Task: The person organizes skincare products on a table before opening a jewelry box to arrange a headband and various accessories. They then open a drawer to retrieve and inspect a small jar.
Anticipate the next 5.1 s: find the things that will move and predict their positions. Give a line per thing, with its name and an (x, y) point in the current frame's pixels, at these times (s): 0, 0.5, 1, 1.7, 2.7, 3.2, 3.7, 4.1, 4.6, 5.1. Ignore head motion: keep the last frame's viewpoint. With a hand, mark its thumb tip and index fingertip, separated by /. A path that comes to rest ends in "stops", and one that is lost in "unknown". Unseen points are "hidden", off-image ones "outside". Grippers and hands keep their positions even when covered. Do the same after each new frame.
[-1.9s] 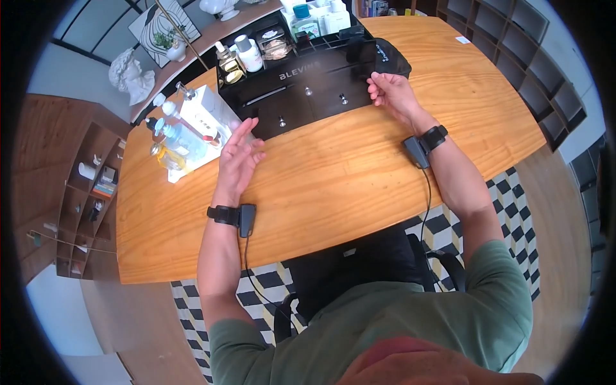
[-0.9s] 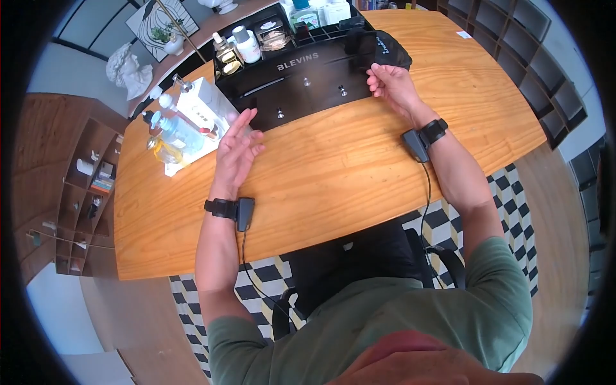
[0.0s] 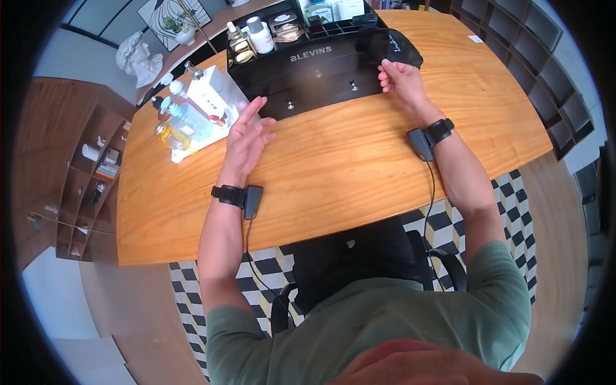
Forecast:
black organizer drawer with silver knob: (287, 97) (287, 97) (287, 97) (287, 97) (287, 97) (288, 98) (290, 106) (291, 114) (292, 114) (297, 132)
right hand: (383, 61)/(379, 70) (383, 61)/(380, 70) (382, 61)/(379, 69) (382, 62)/(379, 69) (384, 71)/(397, 85) (461, 302)/(452, 324) (487, 298)/(469, 303) (427, 186)/(428, 182) (380, 81)/(382, 96) (378, 83)/(382, 99)

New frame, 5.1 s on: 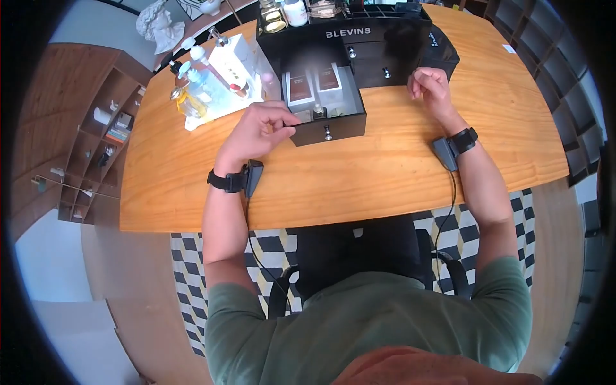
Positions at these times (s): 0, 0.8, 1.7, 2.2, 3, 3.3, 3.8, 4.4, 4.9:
black organizer drawer with silver knob: (324, 112) (324, 126) (327, 130) stops
small dark square serum bottle: (320, 114) (320, 114) (316, 134) (313, 98) (349, 78) (347, 69) (344, 56) stops
gold dropper cap with white bulb: (319, 108) (319, 108) (309, 94) (304, 86) (400, 41) (362, 27) (345, 33) (343, 32) (337, 33)
left hand: (291, 130)/(296, 123) (287, 153)/(292, 145) (287, 156)/(289, 145) (283, 141)/(290, 129) (354, 69)/(377, 68) (350, 64)/(371, 61) (347, 58)/(360, 61) (351, 58)/(364, 58) (352, 57)/(366, 61)
right hand: (416, 74)/(417, 91) (411, 77)/(414, 94) (317, 127)/(311, 119) (320, 84)/(322, 80) (363, 47)/(360, 49) (350, 43)/(346, 41) (346, 39)/(333, 30) (345, 39)/(341, 32) (343, 40)/(326, 29)

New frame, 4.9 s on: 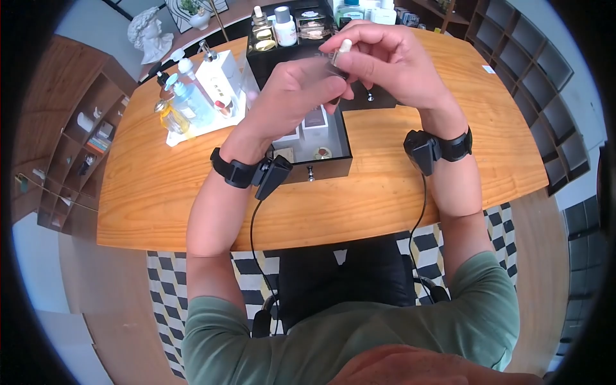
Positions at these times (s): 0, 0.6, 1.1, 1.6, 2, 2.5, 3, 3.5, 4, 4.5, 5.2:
small dark square serum bottle: (337, 77) (332, 76) (337, 80) (339, 84) (341, 92) (382, 220) (380, 229) (380, 233) (369, 118) (361, 106) (351, 95)
gold dropper cap with white bulb: (342, 52) (340, 50) (355, 35) (357, 34) (362, 41) (433, 237) (416, 174) (399, 127) (384, 95) (373, 86) (360, 76)
left hand: (343, 78)/(354, 83) (338, 75)/(347, 87) (335, 85)/(355, 90) (344, 94)/(359, 87) (351, 115)/(362, 94) (372, 256)/(404, 201) (381, 265)/(410, 204) (380, 268)/(407, 210) (379, 149)/(384, 113) (373, 129)/(374, 110) (362, 114)/(365, 97)
right hand: (337, 61)/(321, 49) (337, 57)/(323, 42) (367, 41)/(347, 12) (368, 42)/(350, 12) (368, 48)/(352, 19) (421, 238)/(436, 219) (398, 240)/(405, 229) (392, 237)/(393, 228) (399, 102)/(381, 85) (373, 95)/(378, 82) (360, 81)/(368, 74)

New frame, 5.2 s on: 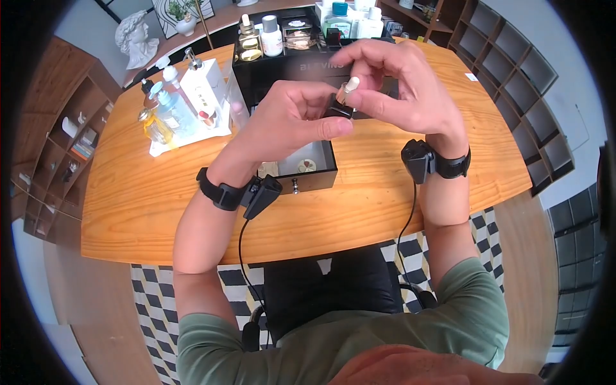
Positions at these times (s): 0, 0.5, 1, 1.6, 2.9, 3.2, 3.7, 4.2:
small dark square serum bottle: (338, 110) (336, 111) (334, 109) (331, 106) (298, 92) (299, 120) (298, 155) (300, 157)
gold dropper cap with white bulb: (347, 90) (343, 89) (337, 101) (333, 99) (309, 74) (303, 95) (296, 143) (300, 148)
left hand: (349, 129)/(351, 111) (338, 130)/(343, 108) (335, 129)/(341, 106) (335, 123)/(336, 108) (303, 112)/(304, 90) (291, 105)/(286, 83) (293, 100)/(279, 85) (288, 103)/(276, 89)
right hand: (348, 96)/(356, 88) (340, 96)/(362, 95) (341, 96)/(361, 97) (333, 94)/(348, 86) (298, 76)/(318, 79) (293, 103)/(308, 102) (294, 149)/(306, 143) (301, 151)/(310, 139)

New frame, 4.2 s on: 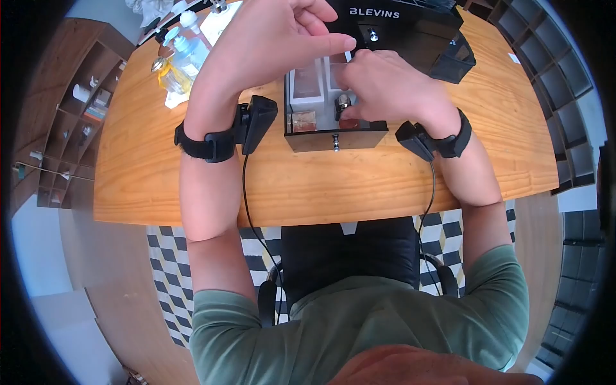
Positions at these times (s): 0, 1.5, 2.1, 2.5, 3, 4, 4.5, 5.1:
small gold cream jar: (348, 125) (361, 69) (401, 40) (395, 36) (390, 40) (407, 54) (446, 136) (455, 274)
round gold jar lid: (348, 122) (374, 59) (415, 29) (412, 32) (410, 29) (443, 20) (453, 28) (455, 37)
left hand: (348, 44)/(331, 26) outside/(343, 3) (422, 63)/(405, 54) (409, 71)/(402, 56) (412, 66)/(400, 54) (417, 79)/(422, 48) (465, 196)/(464, 115) (446, 341)/(497, 239)
right hand: (349, 105)/(361, 91) (388, 73)/(379, 52) (417, 49)/(418, 29) (400, 46)/(413, 34) (425, 47)/(415, 18) (473, 35)/outside (484, 42)/outside (493, 55)/outside

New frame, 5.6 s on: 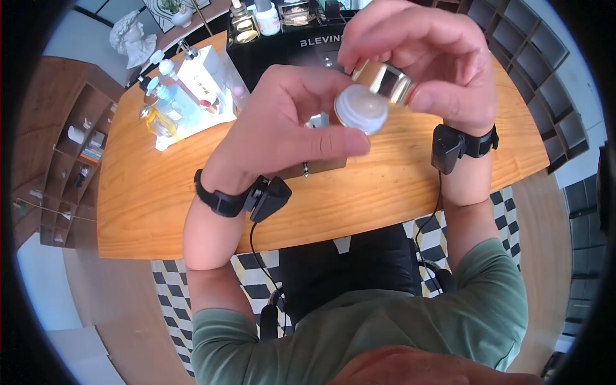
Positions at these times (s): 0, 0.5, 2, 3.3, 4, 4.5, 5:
small gold cream jar: (360, 110) (340, 96) (333, 91) (337, 86) (335, 89) (338, 91) (348, 99)
round gold jar lid: (383, 82) (356, 83) (341, 74) (342, 61) (341, 59) (345, 63) (356, 76)
left hand: (367, 154)/(374, 102) (356, 128)/(360, 90) (346, 110)/(347, 96) (325, 88)/(354, 64) (314, 69)/(358, 65) (308, 68)/(347, 81) (321, 77)/(359, 86)
right hand: (431, 103)/(368, 30) (369, 104)/(336, 70) (347, 91)/(340, 66) (347, 82)/(338, 53) (342, 80)/(324, 44) (356, 78)/(341, 57) (354, 59)/(352, 64)

